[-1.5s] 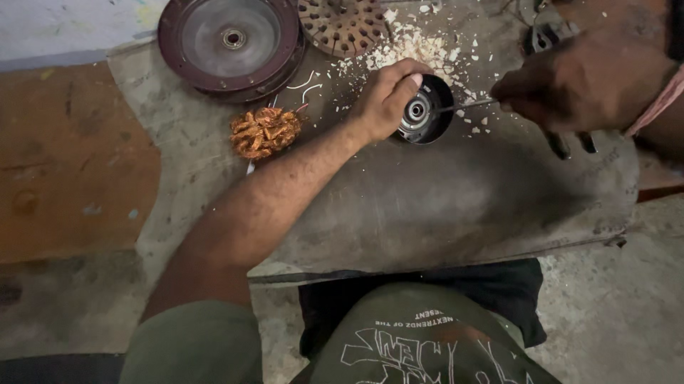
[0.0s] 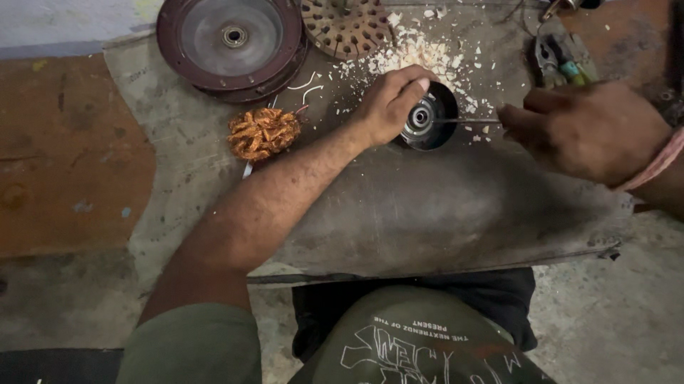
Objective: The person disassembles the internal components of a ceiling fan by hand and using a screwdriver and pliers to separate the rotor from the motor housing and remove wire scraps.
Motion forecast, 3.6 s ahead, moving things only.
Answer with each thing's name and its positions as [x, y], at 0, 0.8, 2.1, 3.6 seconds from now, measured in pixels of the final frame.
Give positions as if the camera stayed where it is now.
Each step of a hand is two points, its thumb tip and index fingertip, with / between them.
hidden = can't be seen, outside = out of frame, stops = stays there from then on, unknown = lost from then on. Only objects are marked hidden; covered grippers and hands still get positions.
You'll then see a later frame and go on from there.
right hand: [525, 140]/[511, 115] [517, 142]/[502, 132] [525, 145]/[497, 123] [509, 67]/[513, 45]

